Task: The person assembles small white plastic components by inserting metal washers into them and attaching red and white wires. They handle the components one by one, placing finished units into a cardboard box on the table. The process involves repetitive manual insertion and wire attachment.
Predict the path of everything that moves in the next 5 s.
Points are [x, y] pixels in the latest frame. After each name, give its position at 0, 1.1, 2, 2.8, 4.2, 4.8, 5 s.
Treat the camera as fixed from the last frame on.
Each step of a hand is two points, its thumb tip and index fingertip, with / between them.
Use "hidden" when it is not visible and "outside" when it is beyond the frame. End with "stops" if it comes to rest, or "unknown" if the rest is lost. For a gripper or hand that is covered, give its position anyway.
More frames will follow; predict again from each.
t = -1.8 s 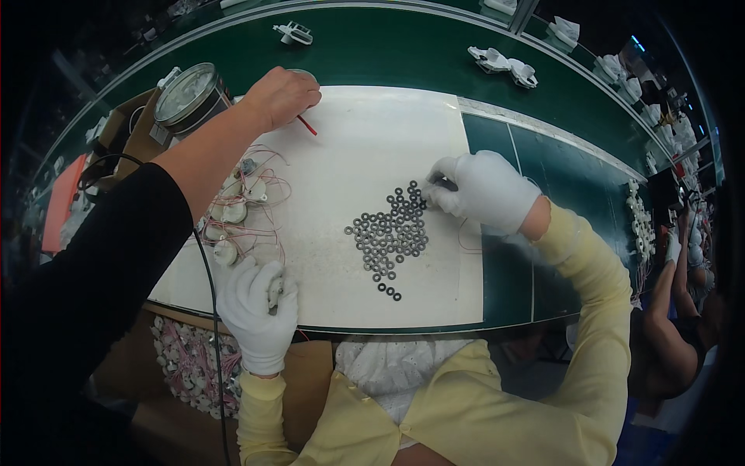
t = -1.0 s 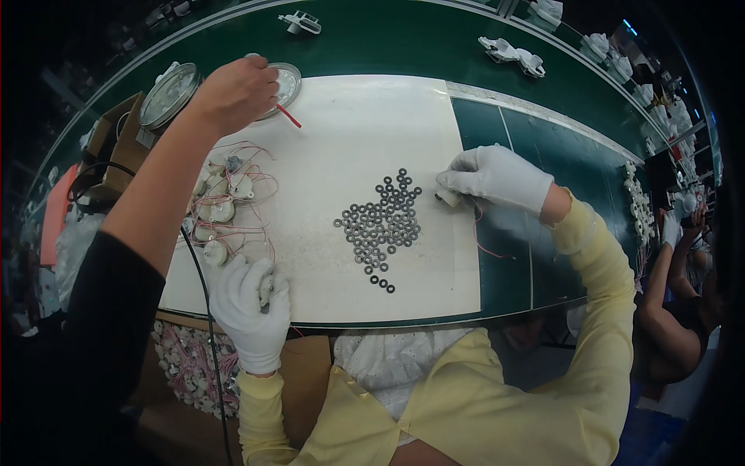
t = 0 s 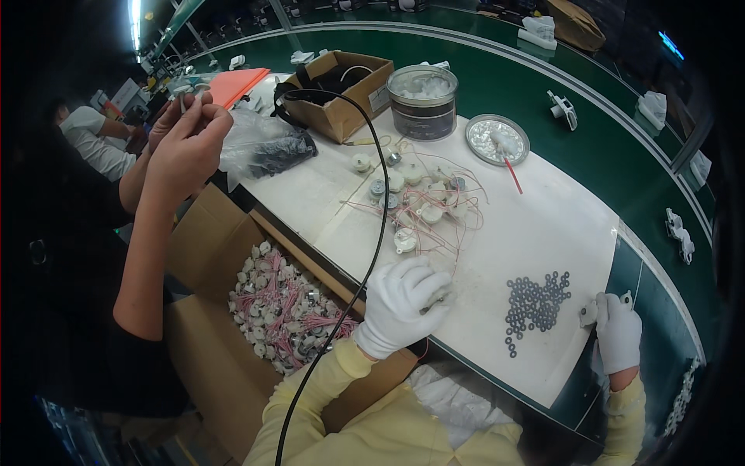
white geared motor with wires: [589, 312] [585, 320] [588, 321] [621, 327] stops
white geared motor with wires: [438, 297] [423, 296] [412, 292] [425, 309] [560, 322] [631, 374] [639, 395]
left hand: [445, 299]/[448, 277] [433, 293]/[437, 275] [422, 287]/[427, 273] [437, 305]/[441, 279] [464, 362]/[479, 337] [455, 332]/[467, 317] [438, 303]/[451, 282]
right hand: [601, 303]/[602, 303] [586, 317]/[602, 304] [589, 318]/[599, 309] [578, 378]/[593, 360] [595, 325]/[548, 273] [645, 382]/[645, 325] [642, 422]/[663, 354]

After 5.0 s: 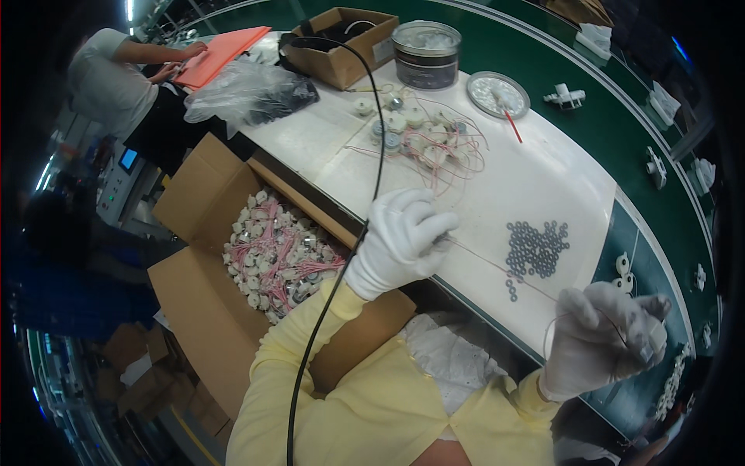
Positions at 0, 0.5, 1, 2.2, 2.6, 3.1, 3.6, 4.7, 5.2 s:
white geared motor with wires: [647, 338] [610, 397] [620, 389] hidden hidden hidden [593, 310] [596, 312] [584, 311]
white geared motor with wires: [410, 189] [419, 190] [428, 190] hidden hidden hidden hidden hidden [421, 230]
left hand: [438, 243]/[453, 220] [429, 239]/[445, 225] [426, 196]/[435, 183] [428, 220]/[438, 184] [440, 214]/[439, 194] [426, 230]/[444, 207] [427, 234]/[431, 196] [448, 231]/[430, 227] [425, 237]/[427, 223]
right hand: [651, 369]/[669, 294] [609, 396]/[623, 383] [621, 398]/[636, 372] [581, 304]/[589, 284] [583, 287]/[589, 264] [583, 303]/[590, 279] [582, 315]/[593, 296] [584, 312]/[593, 294] [579, 313]/[586, 298]

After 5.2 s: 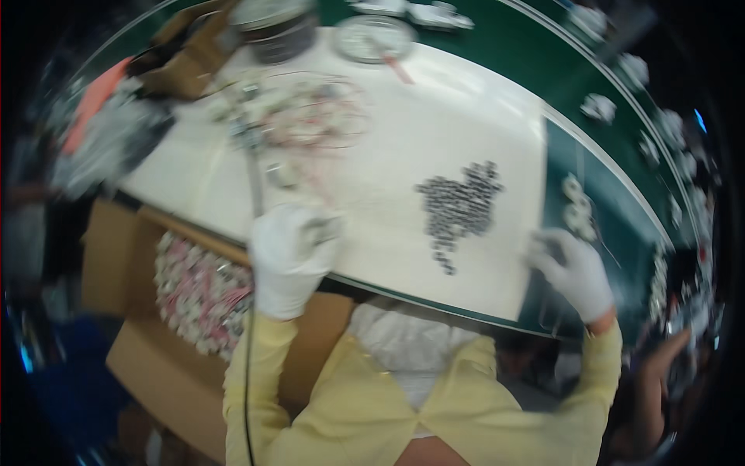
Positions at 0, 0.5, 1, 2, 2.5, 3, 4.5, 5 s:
white geared motor with wires: [540, 250] [517, 239] [509, 229] [501, 265] [513, 245] [511, 251] [527, 266] [583, 250]
white geared motor with wires: [314, 233] [302, 241] [309, 241] [307, 242] hidden hidden hidden [298, 278]
left hand: [328, 230]/[323, 217] [312, 232]/[305, 214] [328, 237]/[313, 211] [322, 236]/[312, 210] [312, 225]/[308, 205] [317, 225]/[311, 206] [303, 223]/[302, 209] [306, 272]/[301, 224]
right hand: [535, 255]/[538, 235] [521, 237]/[513, 222] [510, 224]/[509, 213] [489, 268]/[511, 262] [508, 239]/[511, 228] [509, 237]/[508, 238] [527, 267]/[539, 256] [553, 284]/[576, 260]

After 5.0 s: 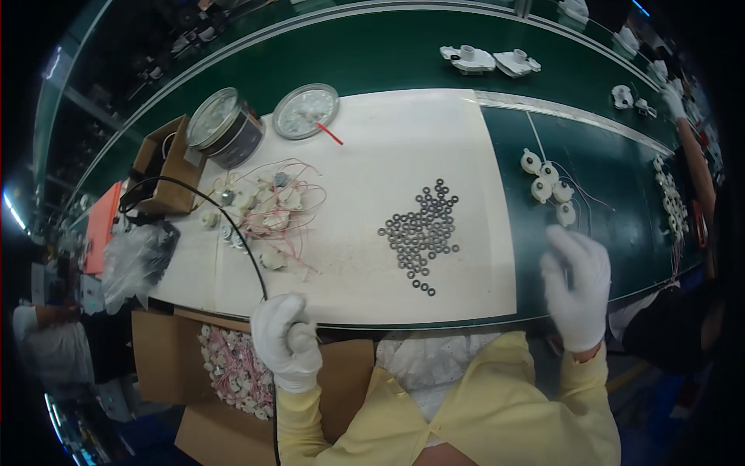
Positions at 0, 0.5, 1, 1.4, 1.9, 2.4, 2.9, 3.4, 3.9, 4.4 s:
white geared motor with wires: [299, 336] [432, 340] [501, 309] [538, 279] [505, 253] [495, 249] [476, 241] [470, 261] [502, 251] [531, 221]
white geared motor with wires: [274, 259] [274, 259] [274, 261] [312, 272] [326, 278] [323, 282] [326, 281] [325, 282] [323, 279] [316, 304]
left hand: [303, 330]/[290, 294] [424, 324]/[402, 273] [290, 247]/[273, 235] [322, 263]/[317, 260] [331, 276]/[314, 257] [328, 278]/[320, 272] [333, 278]/[322, 273] [330, 277]/[321, 271] [325, 280]/[316, 271] [326, 293]/[315, 280]
right hand: [538, 262]/[547, 231] [407, 359]/[390, 318] [535, 283]/[477, 307] [551, 256]/[523, 267] [502, 259]/[503, 242] [497, 257]/[491, 235] [475, 247]/[470, 228] [466, 267]/[477, 250] [508, 240]/[511, 232] [529, 241]/[526, 232]

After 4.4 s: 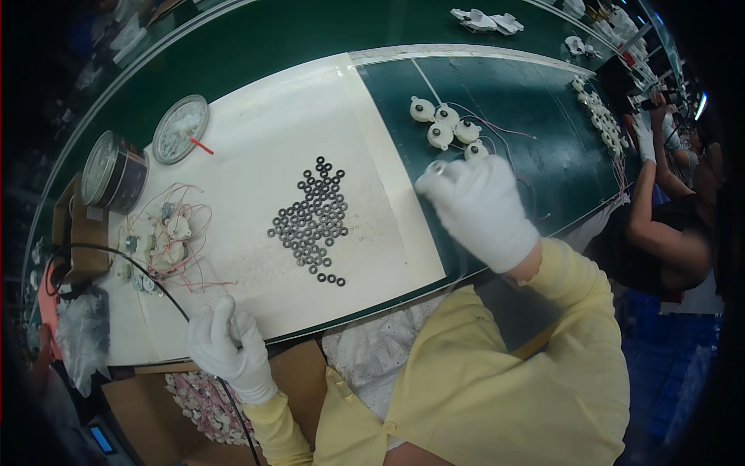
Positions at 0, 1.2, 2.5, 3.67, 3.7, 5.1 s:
white geared motor with wires: [438, 175] [455, 151] stops
white geared motor with wires: [236, 326] [433, 230] [422, 222] [348, 228] [350, 228] [462, 173]
bunch of white motors with tangled wires: [157, 242] [165, 266] [186, 273] [169, 269] stops
left hand: [242, 312]/[227, 303] [202, 244]/[188, 228] [155, 267]/[142, 240] [291, 279]/[275, 270] [292, 280]/[276, 271] [282, 305]/[274, 280]
right hand: [442, 196]/[435, 187] [444, 219]/[440, 227] [423, 223]/[424, 207] [371, 217]/[345, 218] [373, 217]/[348, 218] [464, 197]/[457, 180]

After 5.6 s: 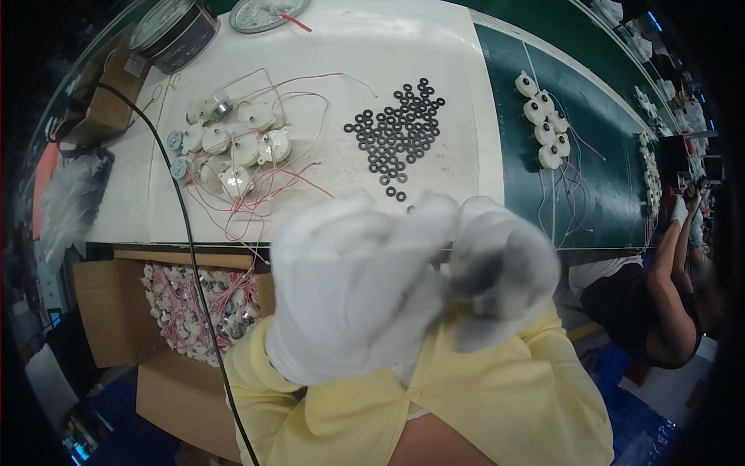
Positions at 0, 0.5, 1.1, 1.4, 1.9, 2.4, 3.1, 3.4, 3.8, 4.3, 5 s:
white geared motor with wires: [471, 270] [540, 209] [482, 193] [474, 189] [453, 205] [430, 209] [421, 225] [473, 192] [470, 167] [483, 171] [551, 152]
white geared motor with wires: [274, 146] [278, 142] hidden hidden hidden hidden [310, 160] [302, 162] [290, 165] [286, 178] [273, 218]
left hand: [404, 250]/[410, 202] [277, 139]/[267, 120] [316, 143]/[298, 125] [304, 162]/[287, 123] [291, 155]/[278, 126] [290, 154]/[277, 123] [301, 154]/[287, 126] [297, 160]/[280, 121] [285, 167]/[281, 127] [283, 171]/[277, 127] [275, 206]/[251, 163]
right hand: [446, 314]/[457, 290] [553, 180]/[488, 170] [475, 186]/[481, 173] [463, 192]/[470, 178] [456, 205]/[448, 188] [439, 217]/[427, 191] [427, 223]/[429, 205] [502, 182]/[494, 165] [481, 191]/[483, 178] [476, 177]/[483, 160] [530, 214]/[537, 179]

